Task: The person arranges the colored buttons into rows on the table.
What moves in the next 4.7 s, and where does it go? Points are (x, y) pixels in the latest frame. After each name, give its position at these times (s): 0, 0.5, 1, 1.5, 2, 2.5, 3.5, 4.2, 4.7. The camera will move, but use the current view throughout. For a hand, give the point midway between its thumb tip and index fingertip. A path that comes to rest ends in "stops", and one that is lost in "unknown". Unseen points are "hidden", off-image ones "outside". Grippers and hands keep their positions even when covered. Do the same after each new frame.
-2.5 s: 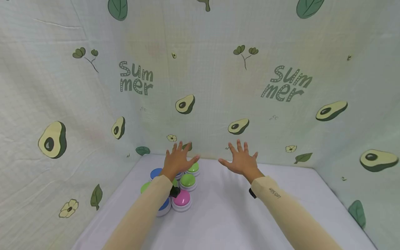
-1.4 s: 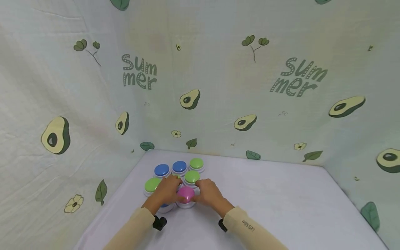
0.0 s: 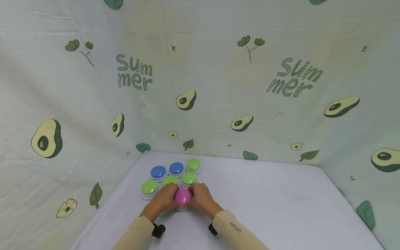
pink button with white base: (183, 198) (184, 198) (184, 197) (186, 196) (198, 192) (214, 183) (224, 173) stops
left hand: (181, 203) (181, 203) (181, 204) (184, 200) (196, 195) (210, 185) (220, 176) stops
right hand: (185, 203) (186, 203) (186, 202) (189, 200) (201, 197) (218, 186) (229, 177) stops

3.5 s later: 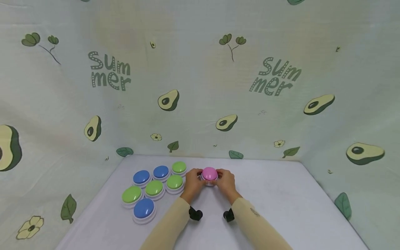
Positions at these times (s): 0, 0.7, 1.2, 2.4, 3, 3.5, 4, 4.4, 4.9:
left hand: (206, 178) (206, 177) (206, 177) (205, 178) (201, 191) (170, 197) (142, 210) (138, 214) (136, 216)
right hand: (215, 178) (215, 177) (215, 178) (216, 179) (213, 183) (181, 189) (153, 209) (147, 212) (147, 213)

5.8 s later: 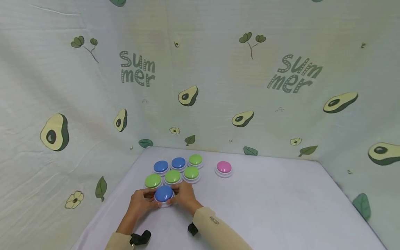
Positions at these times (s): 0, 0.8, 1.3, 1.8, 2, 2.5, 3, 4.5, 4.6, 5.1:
blue button with white base: (164, 195) (170, 197) (187, 194) (208, 186) (217, 184) (234, 181) (244, 177) (244, 170) stops
left hand: (158, 200) (164, 202) (182, 197) (203, 190) (211, 188) (226, 187) (238, 185) (241, 181) stops
right hand: (168, 198) (173, 199) (191, 197) (213, 190) (222, 188) (240, 185) (250, 181) (249, 173) stops

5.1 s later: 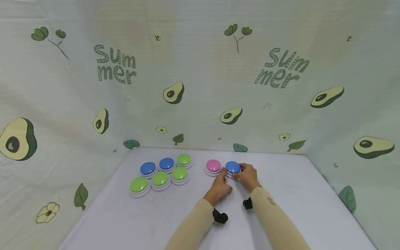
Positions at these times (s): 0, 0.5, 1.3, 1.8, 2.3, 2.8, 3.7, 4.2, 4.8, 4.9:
green button with white base: (139, 186) (139, 186) (139, 186) (139, 186) (139, 186) (139, 184) (143, 193) (158, 198) (166, 196) (166, 195)
left hand: (230, 180) (230, 181) (231, 185) (221, 191) (170, 179) (136, 183) (135, 200) (150, 203) (160, 201) (159, 201)
right hand: (239, 172) (240, 173) (239, 176) (229, 169) (194, 175) (163, 185) (161, 194) (161, 199) (168, 199) (168, 199)

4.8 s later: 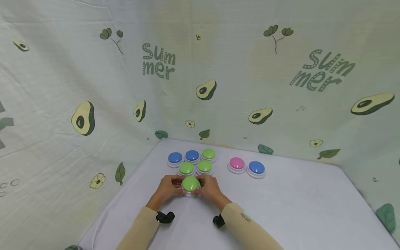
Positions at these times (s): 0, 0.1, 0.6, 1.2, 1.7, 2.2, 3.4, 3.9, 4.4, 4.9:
green button with white base: (191, 185) (191, 185) (191, 186) (191, 186) (199, 186) (222, 184) (271, 185) (281, 178) (281, 174) (280, 172)
left hand: (186, 189) (185, 189) (186, 189) (184, 190) (192, 191) (216, 188) (266, 189) (278, 186) (279, 183) (279, 182)
right hand: (194, 189) (193, 188) (194, 189) (194, 189) (202, 189) (225, 187) (277, 189) (289, 182) (288, 178) (286, 177)

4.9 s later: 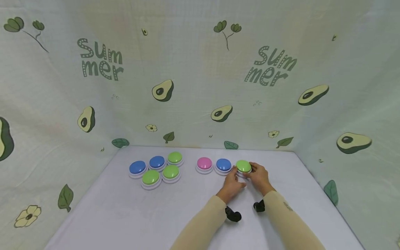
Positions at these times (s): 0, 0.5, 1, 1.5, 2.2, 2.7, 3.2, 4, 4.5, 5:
left hand: (243, 177) (244, 178) (243, 177) (244, 179) (244, 179) (238, 187) (209, 184) (148, 178) (147, 180) (148, 187)
right hand: (250, 171) (250, 170) (250, 170) (251, 171) (251, 171) (250, 172) (233, 164) (177, 182) (171, 186) (169, 187)

